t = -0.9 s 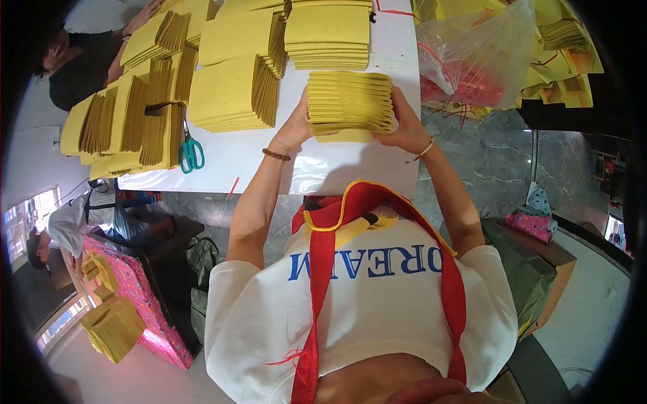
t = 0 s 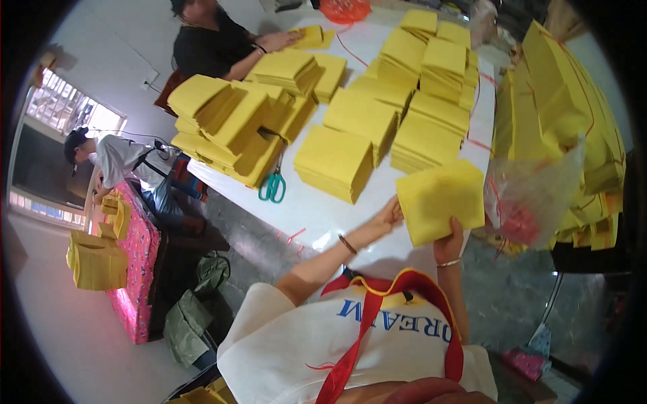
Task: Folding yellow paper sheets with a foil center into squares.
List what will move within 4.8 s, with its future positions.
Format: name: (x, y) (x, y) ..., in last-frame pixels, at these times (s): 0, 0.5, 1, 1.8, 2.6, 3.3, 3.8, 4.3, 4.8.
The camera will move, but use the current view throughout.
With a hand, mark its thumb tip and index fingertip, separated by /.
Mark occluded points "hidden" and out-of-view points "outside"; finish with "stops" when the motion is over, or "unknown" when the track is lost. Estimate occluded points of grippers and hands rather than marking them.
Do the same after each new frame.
stack of folded yellow paper: (441, 201) (433, 203) (436, 216) (431, 194) (438, 220) (438, 221) (436, 219) (435, 220) (430, 216)
left hand: (406, 226)/(409, 187) (413, 205)/(406, 184) (422, 207)/(416, 180) (426, 205)/(402, 161) (430, 217)/(422, 171) (424, 210)/(426, 183) (427, 214)/(427, 182) (428, 220)/(426, 185) (429, 222)/(423, 182)
right hand: (451, 220)/(448, 205) (457, 238)/(446, 208) (477, 223)/(474, 200) (444, 222)/(447, 204) (450, 206)/(429, 194) (442, 210)/(423, 198) (438, 207)/(419, 195) (437, 210)/(418, 197) (445, 204)/(425, 191)

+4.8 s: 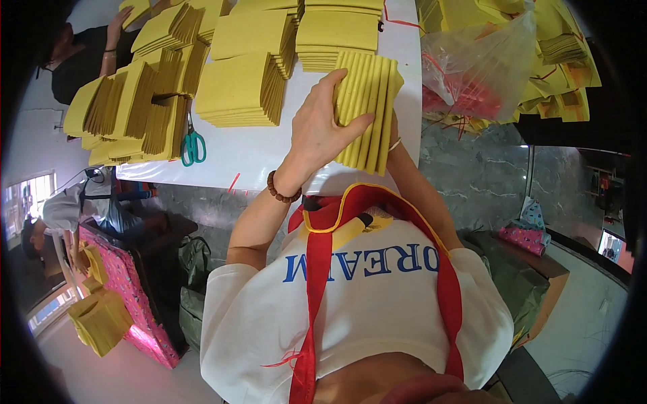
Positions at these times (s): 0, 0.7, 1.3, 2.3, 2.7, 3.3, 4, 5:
stack of folded yellow paper: (365, 111) (326, 106) (326, 90) (337, 107) (331, 89) (324, 3) (330, 8) outside
left hand: (363, 116)/(339, 74) (314, 115)/(311, 104) (317, 102)/(303, 101) (323, 125)/(316, 122) (314, 107)/(288, 91) outside outside/(322, 1) outside
right hand: (380, 94)/(352, 87) (378, 79)/(363, 89) (345, 97)/(352, 77) (357, 120)/(370, 96) (352, 114)/(376, 86) (359, 103)/(375, 70) (385, 71)/(386, 59) (390, 19)/(381, 13)

